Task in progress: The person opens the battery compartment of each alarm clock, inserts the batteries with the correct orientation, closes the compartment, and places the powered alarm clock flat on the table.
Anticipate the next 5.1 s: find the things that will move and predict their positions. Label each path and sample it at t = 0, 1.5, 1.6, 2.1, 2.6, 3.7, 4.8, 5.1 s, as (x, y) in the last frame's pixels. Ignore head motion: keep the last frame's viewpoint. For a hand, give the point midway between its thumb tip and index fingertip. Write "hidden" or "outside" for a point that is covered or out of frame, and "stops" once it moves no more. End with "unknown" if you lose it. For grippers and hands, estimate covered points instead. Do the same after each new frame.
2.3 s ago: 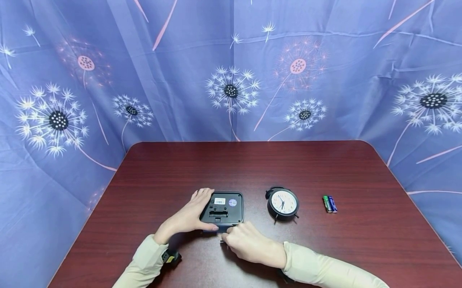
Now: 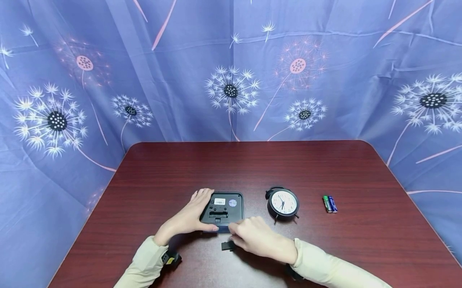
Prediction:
right hand: (236, 237) (284, 190) (287, 189) (294, 187) (302, 186) (320, 190) (327, 195) (326, 196)

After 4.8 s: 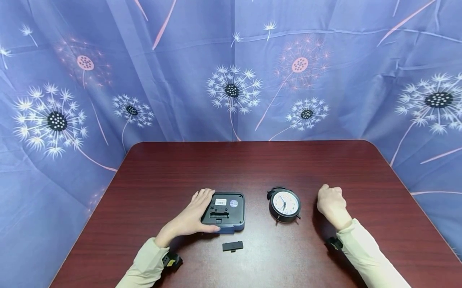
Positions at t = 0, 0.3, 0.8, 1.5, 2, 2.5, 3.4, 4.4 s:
right hand: (330, 196) (329, 196) (329, 196) (326, 196) (321, 196) (319, 192) (307, 185) (284, 189)

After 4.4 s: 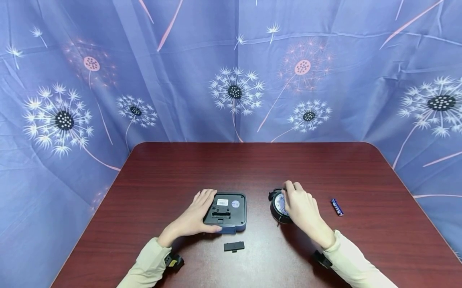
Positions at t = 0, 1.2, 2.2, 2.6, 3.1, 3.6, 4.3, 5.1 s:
green battery: hidden (256, 205) (235, 211) (232, 211) (229, 210) (227, 210) (225, 213) (221, 216)
right hand: (286, 189) (260, 204) (241, 209) (237, 207) (234, 208) (232, 207) (228, 213) (231, 215)

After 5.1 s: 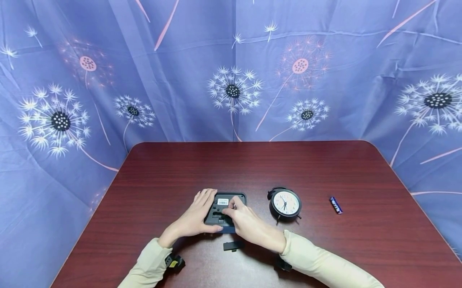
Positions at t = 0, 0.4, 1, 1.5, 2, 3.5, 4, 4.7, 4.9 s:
right hand: (230, 214) (228, 214) (228, 214) (229, 214) (231, 216) (236, 221) (235, 221) (230, 223) (230, 226)

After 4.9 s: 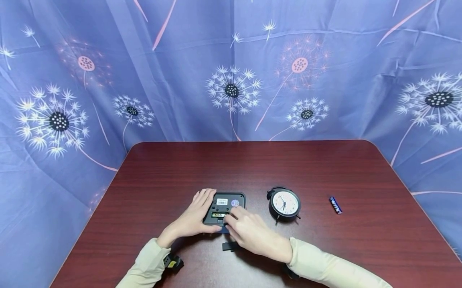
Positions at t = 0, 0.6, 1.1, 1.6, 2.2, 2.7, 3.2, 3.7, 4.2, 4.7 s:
black battery cover: (231, 246) (231, 246) (226, 248) (225, 247) (224, 247) (224, 241) (221, 224) (218, 219) (217, 215) (216, 215)
right hand: (228, 226) (229, 250) (234, 257) (233, 250) (234, 248) (233, 242) (227, 227) (227, 221) stops

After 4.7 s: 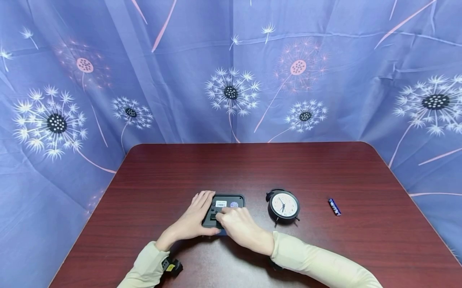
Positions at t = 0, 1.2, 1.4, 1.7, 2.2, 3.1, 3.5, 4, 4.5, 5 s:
right hand: (224, 221) (223, 221) (222, 222) (220, 221) (221, 211) (219, 210) (220, 209) (222, 209) (233, 215) (240, 211)

